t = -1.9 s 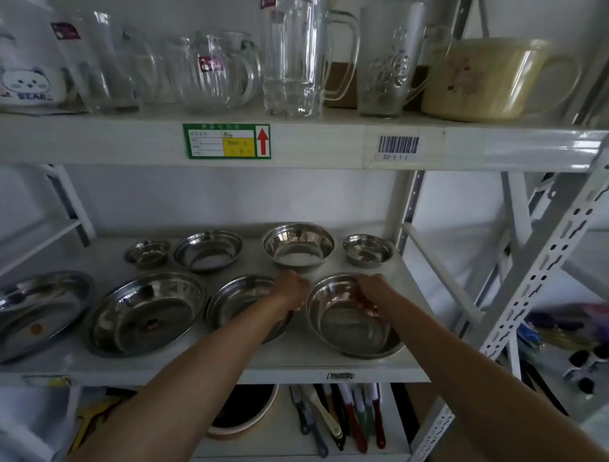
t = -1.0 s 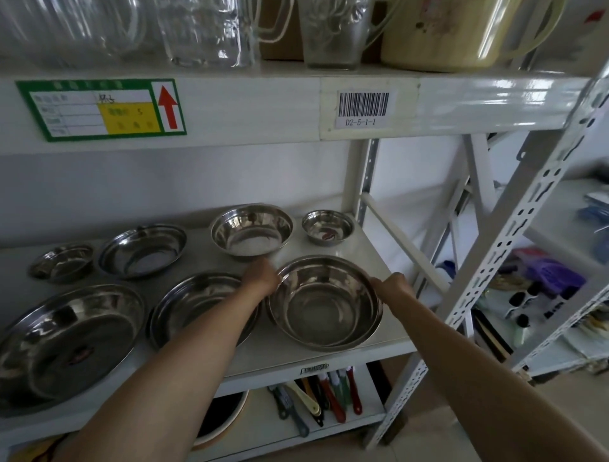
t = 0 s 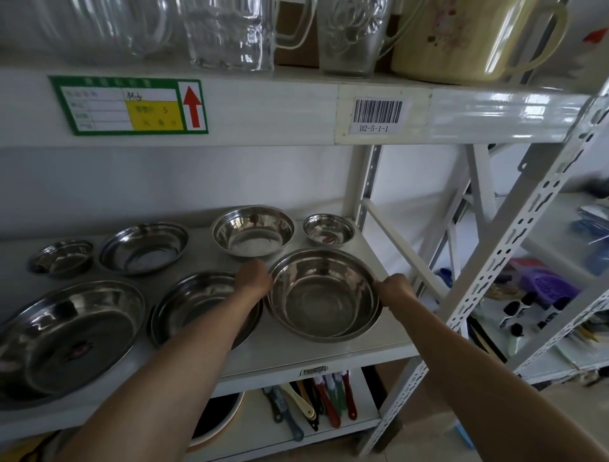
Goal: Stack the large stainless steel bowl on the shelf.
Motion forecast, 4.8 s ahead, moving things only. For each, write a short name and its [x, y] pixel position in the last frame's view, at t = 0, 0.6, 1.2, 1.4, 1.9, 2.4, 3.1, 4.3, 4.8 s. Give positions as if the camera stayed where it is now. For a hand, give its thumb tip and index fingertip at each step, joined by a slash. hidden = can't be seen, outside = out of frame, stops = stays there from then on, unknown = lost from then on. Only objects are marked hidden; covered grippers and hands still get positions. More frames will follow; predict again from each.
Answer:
large stainless steel bowl: [324, 294] [292, 271] [186, 280] [141, 292] [51, 327] [53, 339] [65, 340] [58, 325] [58, 325]
left hand: [267, 277]/[263, 281] [226, 258]/[231, 266] [107, 280]/[119, 281] [56, 296]/[67, 295] outside outside outside [161, 253]/[159, 269] [217, 237]/[212, 255]
right hand: [373, 285]/[379, 291] [344, 249]/[346, 259] [248, 249]/[249, 258] [210, 252]/[210, 261] [132, 271]/[133, 281] [128, 290]/[133, 301] [132, 292]/[141, 302] [208, 246]/[215, 260] [274, 234]/[275, 250]

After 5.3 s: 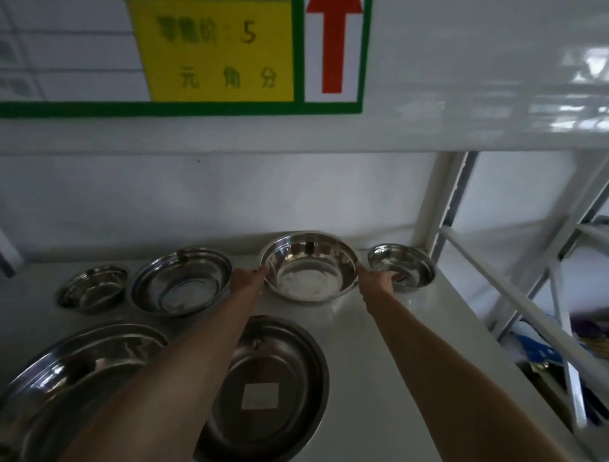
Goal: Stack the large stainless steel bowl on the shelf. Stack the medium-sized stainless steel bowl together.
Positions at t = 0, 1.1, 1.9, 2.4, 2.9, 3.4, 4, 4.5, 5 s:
medium deep stainless steel bowl: [310, 267] [309, 260] [248, 252] [126, 303] [46, 392] [60, 412] [57, 422] [56, 429] [46, 433]
left hand: [271, 262]/[261, 282] [262, 256]/[262, 256] [178, 264]/[188, 268] [32, 338]/[46, 338] outside outside outside outside [49, 367]/[49, 377]
right hand: [356, 256]/[372, 276] [360, 259]/[360, 263] [316, 231]/[315, 235] [228, 263]/[228, 267] [171, 324]/[171, 324] [175, 346]/[176, 346] [182, 348]/[187, 342] [173, 359]/[184, 357] [195, 312]/[205, 322]

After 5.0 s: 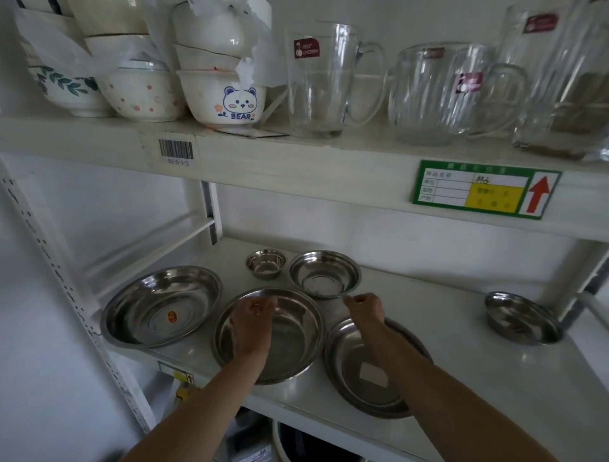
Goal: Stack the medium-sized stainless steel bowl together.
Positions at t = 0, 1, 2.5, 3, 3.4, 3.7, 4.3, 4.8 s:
medium shallow stainless steel bowl: [324, 274] [325, 274] [359, 266] [368, 298] [383, 342] [383, 365] [382, 363] [388, 370]
left hand: [274, 299]/[274, 304] [297, 258]/[289, 267] [320, 265]/[320, 267] [323, 297]/[326, 299] [335, 347]/[336, 348] [333, 375]/[340, 378] [335, 374]/[341, 381] [338, 384]/[343, 394]
right hand: [344, 296]/[347, 306] [358, 273]/[361, 286] [403, 278]/[398, 286] [417, 303]/[412, 316] [437, 338]/[435, 356] [434, 358]/[427, 373] [438, 363]/[436, 364] [444, 371]/[441, 372]

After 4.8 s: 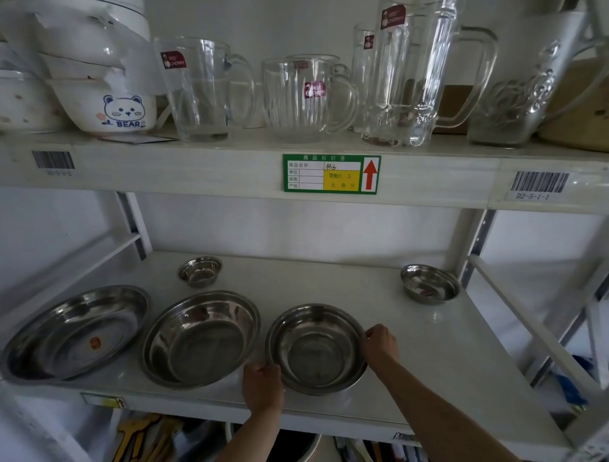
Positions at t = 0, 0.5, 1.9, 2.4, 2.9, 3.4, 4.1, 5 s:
small steel bowl with red sticker: [429, 284] [429, 284] [430, 282] [428, 284] [413, 281] [379, 261] [276, 258] [153, 304]
left hand: [274, 371]/[278, 379] [300, 328]/[300, 333] [426, 290]/[424, 299] [422, 297]/[419, 300] [407, 295]/[405, 298] [372, 279]/[376, 281] [270, 278]/[276, 284] [151, 331]/[143, 328]
right hand: [366, 339]/[365, 340] [372, 323]/[372, 337] [454, 336]/[446, 346] [457, 343]/[448, 352] [440, 340]/[433, 351] [401, 317]/[394, 328] [311, 280]/[308, 291] [229, 261]/[232, 271]

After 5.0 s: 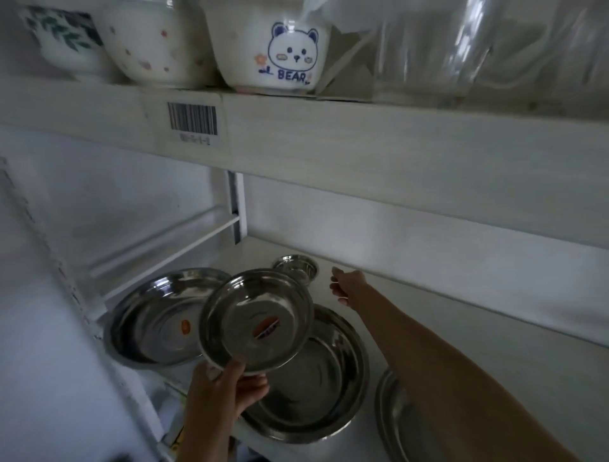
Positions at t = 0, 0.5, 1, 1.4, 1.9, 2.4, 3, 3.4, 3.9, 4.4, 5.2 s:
small steel bowl with red sticker: [256, 321] [244, 338] [241, 330] [258, 331] [296, 314] [363, 280] [471, 314] [559, 371] [606, 453] outside outside
tiny stainless steel bowl: [296, 269] [296, 269] [295, 271] [306, 271] [333, 262] [407, 293] [556, 357] outside outside outside outside
left hand: [248, 355]/[240, 348] [199, 362]/[195, 366] [229, 343]/[227, 284] [241, 354]/[221, 333] [280, 345]/[273, 327] [345, 314]/[349, 311] [471, 361]/[458, 356] [575, 429]/[590, 442] outside outside outside
right hand: [331, 270]/[332, 282] [305, 279]/[310, 287] [305, 281]/[308, 286] [317, 283]/[320, 286] [342, 282]/[345, 284] [406, 300]/[406, 299] [529, 349]/[526, 358] outside outside outside outside

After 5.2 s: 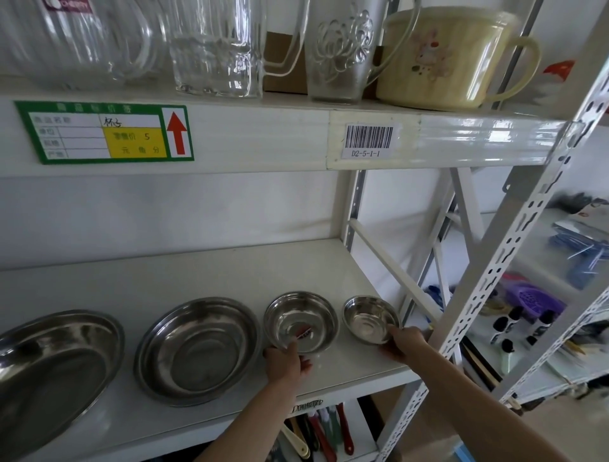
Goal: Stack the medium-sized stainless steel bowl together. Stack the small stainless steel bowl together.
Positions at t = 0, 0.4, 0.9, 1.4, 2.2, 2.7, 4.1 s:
medium deep stainless steel bowl: [48, 379] [48, 379] [48, 379] [48, 379] [48, 379] [29, 385] outside
left hand: [298, 342]/[291, 350] [292, 344]/[292, 363] [264, 336]/[272, 342] [135, 380]/[141, 385] outside outside outside
right hand: [387, 329]/[390, 338] [395, 310]/[409, 313] [323, 293]/[327, 310] [215, 308]/[222, 326] [100, 312]/[121, 325] [108, 316]/[117, 326] outside

